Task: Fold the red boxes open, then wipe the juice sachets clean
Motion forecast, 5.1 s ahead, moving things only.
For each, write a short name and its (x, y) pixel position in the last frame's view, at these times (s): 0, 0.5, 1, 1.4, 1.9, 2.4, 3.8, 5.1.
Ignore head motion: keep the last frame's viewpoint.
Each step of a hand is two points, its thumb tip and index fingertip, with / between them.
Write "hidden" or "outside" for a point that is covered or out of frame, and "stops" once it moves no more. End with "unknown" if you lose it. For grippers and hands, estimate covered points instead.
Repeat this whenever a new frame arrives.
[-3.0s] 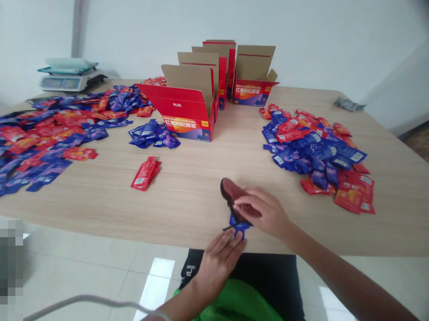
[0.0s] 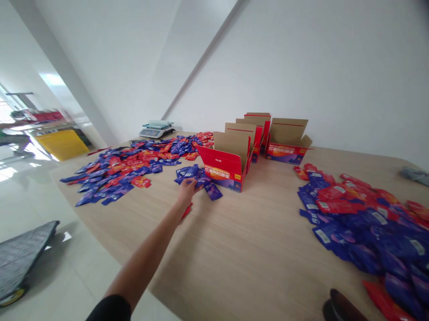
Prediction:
dark brown handheld wiping tool: hidden hidden outside outside outside outside (269, 278) (257, 301)
red juice sachet: (389, 301) (389, 301) (389, 301) (389, 301) (412, 311) (347, 291) (269, 311) (269, 311)
left hand: (199, 175)/(198, 174) (212, 188)/(210, 187) (225, 213)/(222, 219) (351, 294)/(345, 295) outside/(390, 294) (324, 285)/(317, 293) outside outside

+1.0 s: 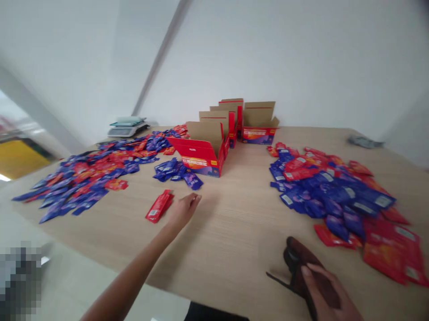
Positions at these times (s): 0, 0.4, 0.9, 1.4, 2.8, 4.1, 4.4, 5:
dark brown handheld wiping tool: (307, 275) (297, 293) outside outside (242, 241) (231, 261) (242, 217) (234, 241)
red juice sachet: (334, 238) (334, 238) (336, 235) (294, 233) (237, 264) stops
left hand: (200, 198)/(199, 203) (298, 235)/(296, 237) (336, 249)/(327, 229) (280, 234)/(276, 242) (240, 316)/(249, 304) stops
right hand: (301, 270)/(308, 268) (298, 293)/(294, 290) outside/(315, 320) outside (244, 251)/(240, 248) (234, 272)/(230, 271) (245, 223)/(241, 221) (238, 247)/(234, 245)

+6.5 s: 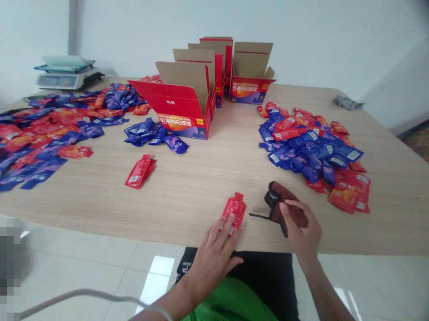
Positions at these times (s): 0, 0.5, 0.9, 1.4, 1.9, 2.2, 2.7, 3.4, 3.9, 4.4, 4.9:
dark brown handheld wiping tool: (284, 204) (292, 211) (292, 212) (291, 211) (222, 219) (228, 200) (216, 222) (216, 224) (246, 181) (223, 208) (242, 178)
red juice sachet: (233, 213) (238, 234) (227, 215) (234, 220) (225, 220) stops
left hand: (241, 257)/(241, 229) (224, 250)/(235, 241) (220, 216)/(213, 201) (217, 250)/(222, 232) (218, 256)/(226, 247) (216, 254)/(227, 244) (218, 254)/(226, 247) (221, 256)/(228, 250) (220, 256)/(230, 243) stops
right hand: (282, 206)/(285, 203) (293, 212)/(295, 208) (293, 212)/(296, 208) (292, 212)/(296, 209) (223, 233)/(224, 223) (230, 206)/(227, 203) (218, 233)/(214, 229) (219, 234)/(216, 231) (243, 187)/(243, 181) (226, 215)/(221, 211) (241, 184)/(239, 178)

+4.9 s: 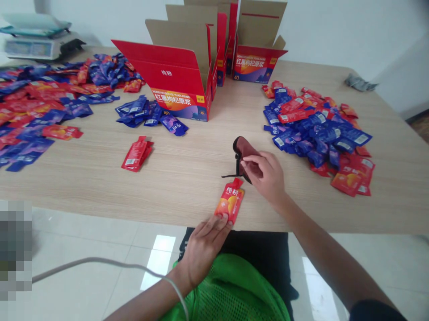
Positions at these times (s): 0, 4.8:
red juice sachet: (230, 202) (145, 122)
left hand: (221, 233)/(232, 223) (146, 122)/(140, 120)

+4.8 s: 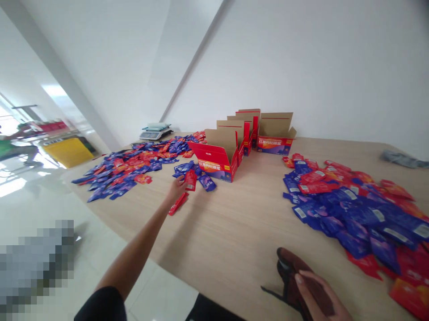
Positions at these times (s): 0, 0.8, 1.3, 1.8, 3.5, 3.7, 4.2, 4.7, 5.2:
dark brown handheld wiping tool: hidden hidden (300, 285) (299, 286) outside outside outside (311, 299) (247, 276)
red juice sachet: (191, 180) (186, 214) (188, 210) stops
red juice sachet: (412, 296) (412, 296) (412, 296) (412, 296) outside (405, 272) (259, 281) (255, 277) (244, 259)
left hand: (191, 180)/(188, 178) (181, 214)/(184, 210) (192, 219)/(195, 214) (201, 222)/(206, 217) (389, 269)/(396, 248) (357, 266)/(350, 244) (247, 284)/(246, 258) outside/(253, 309) outside/(253, 320)

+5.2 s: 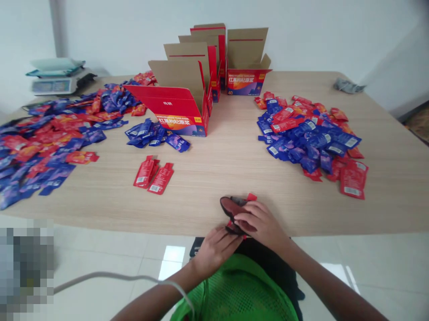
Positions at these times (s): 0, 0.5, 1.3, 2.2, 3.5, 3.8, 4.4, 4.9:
dark brown handheld wiping tool: (237, 215) (241, 201) (231, 220) (235, 201) (280, 176) (283, 193) stops
red juice sachet: (246, 214) (246, 214) (246, 214) (246, 214) (241, 204) (239, 206) (146, 172) (152, 176)
left hand: (235, 246)/(245, 239) (236, 246)/(245, 237) (238, 244)/(246, 237) (237, 243)/(247, 232) (246, 242)/(248, 227) (243, 239)/(250, 227) (155, 193)/(159, 182) (156, 185)/(164, 175)
right hand: (239, 220)/(235, 218) (245, 211)/(242, 205) (237, 225)/(235, 223) (238, 209)/(236, 206) (277, 179)/(280, 175) (283, 193)/(286, 190) (286, 189)/(289, 190) (286, 191)/(288, 190)

